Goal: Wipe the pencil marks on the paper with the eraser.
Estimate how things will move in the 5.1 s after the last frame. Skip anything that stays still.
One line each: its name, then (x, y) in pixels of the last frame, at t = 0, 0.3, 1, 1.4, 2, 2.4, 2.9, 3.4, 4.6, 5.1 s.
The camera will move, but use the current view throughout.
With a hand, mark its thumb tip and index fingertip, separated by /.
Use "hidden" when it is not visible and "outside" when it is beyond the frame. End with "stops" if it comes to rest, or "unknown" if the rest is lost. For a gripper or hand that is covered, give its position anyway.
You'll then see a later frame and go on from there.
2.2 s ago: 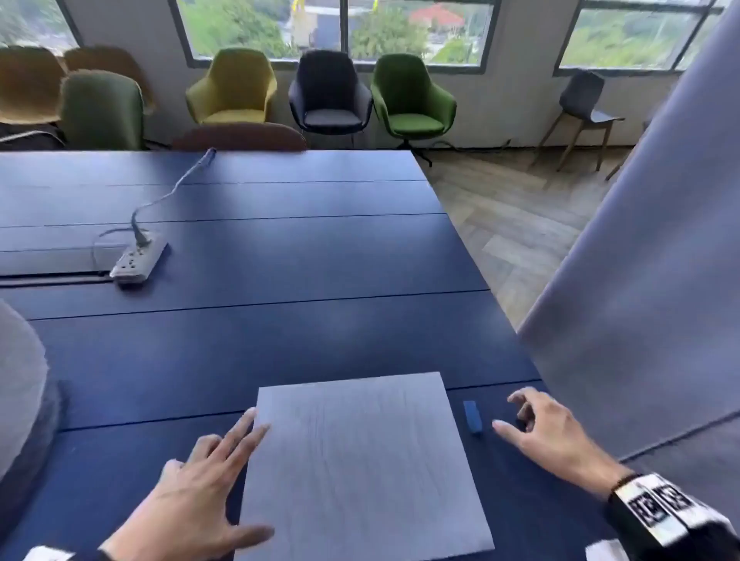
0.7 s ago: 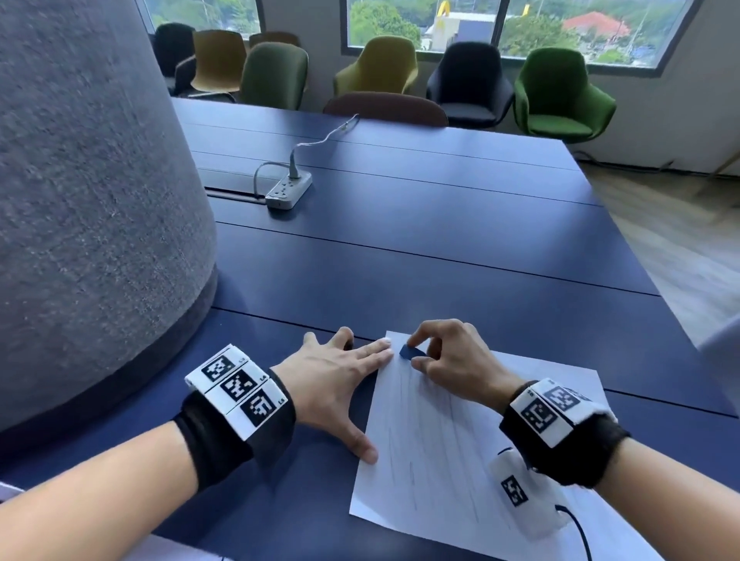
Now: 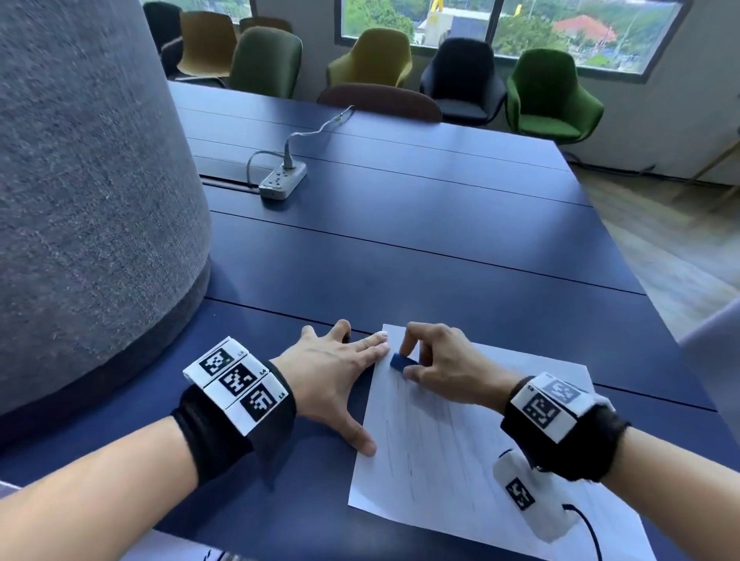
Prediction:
small blue eraser: (402, 363) (397, 371) (396, 369) (406, 352) (408, 352) (403, 370) (406, 352) (394, 415) (396, 446) (395, 427)
right hand: (406, 366)/(405, 357) (399, 375)/(397, 365) (400, 371)/(397, 363) (410, 356)/(406, 348) (410, 356)/(410, 348) (409, 373)/(404, 362) (408, 355)/(408, 347) (400, 413)/(391, 403) (409, 444)/(396, 441) (405, 428)/(394, 423)

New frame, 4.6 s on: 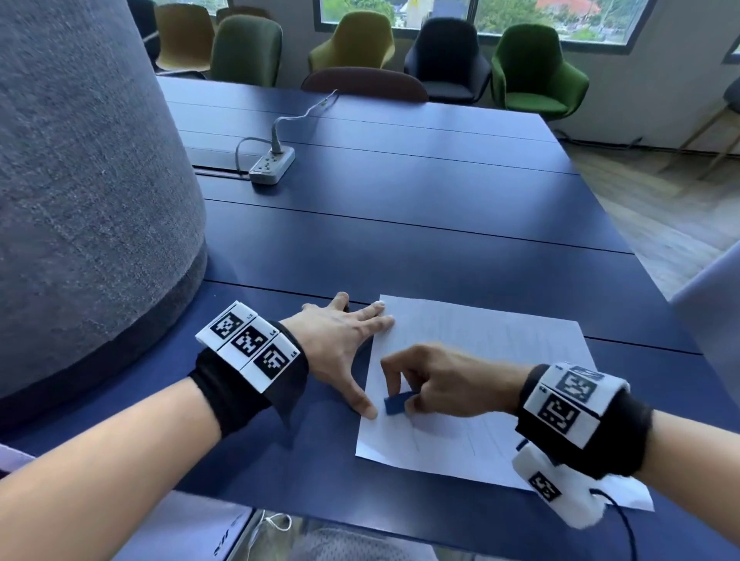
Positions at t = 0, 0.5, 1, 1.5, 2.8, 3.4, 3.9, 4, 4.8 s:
small blue eraser: (399, 404) (397, 387) (404, 358) (402, 377) (414, 353) (408, 390) (402, 383) (404, 412) (422, 401)
right hand: (411, 400)/(398, 398) (407, 387)/(396, 382) (415, 361)/(399, 352) (410, 377)/(394, 373) (416, 351)/(409, 345) (416, 389)/(400, 384) (410, 385)/(392, 376) (412, 412)/(393, 407) (429, 405)/(411, 400)

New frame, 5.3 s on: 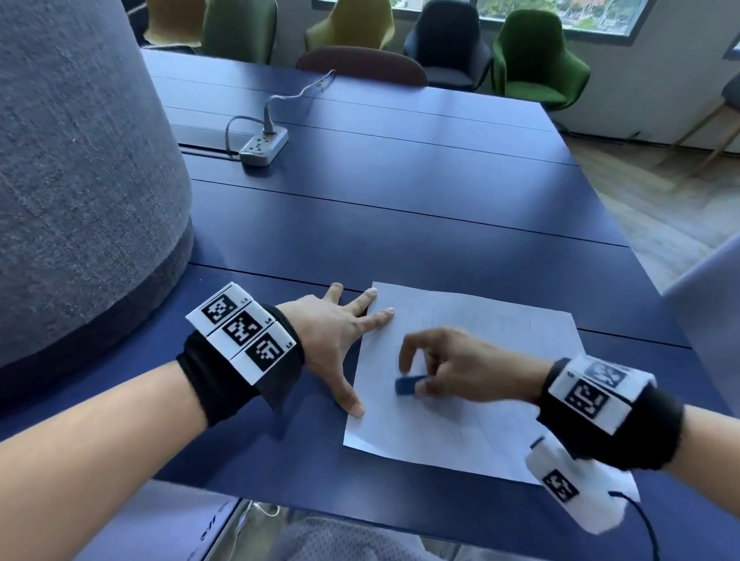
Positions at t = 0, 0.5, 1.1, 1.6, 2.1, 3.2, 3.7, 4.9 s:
small blue eraser: (409, 385) (409, 307) (398, 338) (406, 356) (392, 352) (417, 296) (410, 318) (414, 340)
right hand: (417, 388)/(402, 375) (415, 309)/(405, 301) (404, 337)/(393, 331) (412, 359)/(402, 352) (399, 353)/(386, 345) (422, 301)/(418, 295) (414, 319)/(408, 313) (420, 341)/(413, 336)

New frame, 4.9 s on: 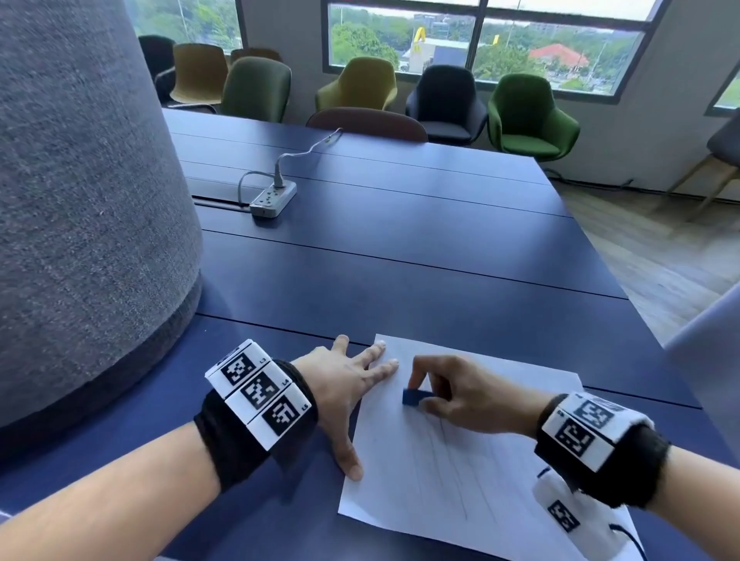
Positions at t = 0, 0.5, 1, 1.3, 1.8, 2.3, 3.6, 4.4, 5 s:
small blue eraser: (415, 398) (419, 375) (415, 420) (418, 422) (418, 421) (418, 491) (425, 375) (415, 351) (413, 376)
left hand: (352, 478)/(399, 360) (353, 478)/(403, 362) (353, 478)/(403, 363) (353, 480)/(402, 364) (353, 481)/(402, 364) (354, 483)/(401, 364) (378, 464)/(389, 371) (379, 456)/(396, 345) (379, 457)/(400, 348)
right hand: (421, 399)/(414, 394) (424, 375)/(417, 368) (420, 420)/(414, 412) (423, 423)/(416, 416) (423, 420)/(414, 413) (426, 486)/(407, 484) (428, 379)/(426, 372) (418, 353)/(415, 350) (415, 379)/(411, 376)

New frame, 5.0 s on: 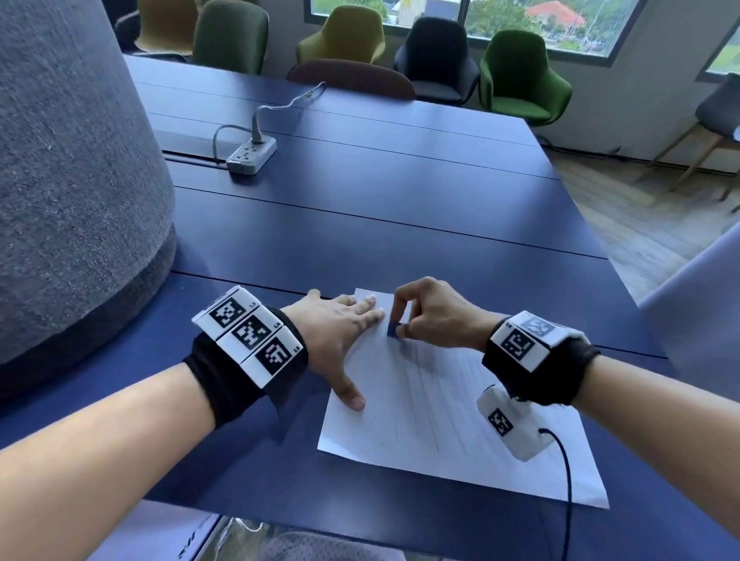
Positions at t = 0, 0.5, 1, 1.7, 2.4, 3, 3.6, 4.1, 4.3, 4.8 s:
small blue eraser: (394, 330) (396, 408) (393, 437) (403, 318) (398, 335) (398, 333) (394, 356) (402, 403) (397, 384) (408, 431)
right hand: (397, 332)/(392, 330) (400, 403)/(392, 403) (400, 433)/(389, 433) (408, 320)/(402, 318) (403, 337)/(397, 335) (401, 334)/(397, 332) (401, 357)/(393, 356) (413, 402)/(402, 404) (405, 381)/(395, 383) (414, 424)/(403, 428)

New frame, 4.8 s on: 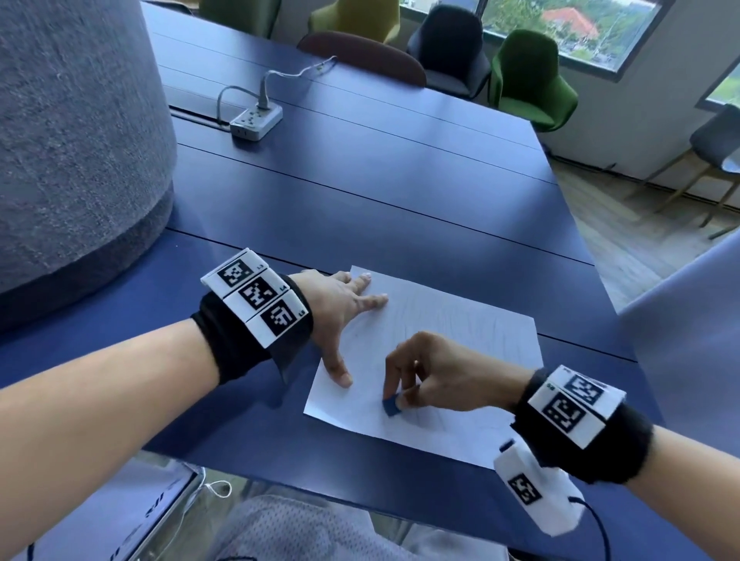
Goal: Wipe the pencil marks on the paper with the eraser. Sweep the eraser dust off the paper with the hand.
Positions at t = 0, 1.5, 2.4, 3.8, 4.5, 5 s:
small blue eraser: (392, 405) (398, 308) (396, 348) (394, 342) (399, 404) (391, 376)
right hand: (399, 399)/(388, 401) (403, 307)/(400, 305) (400, 348)/(396, 346) (399, 345)/(395, 342) (403, 401)/(396, 399) (397, 375)/(390, 373)

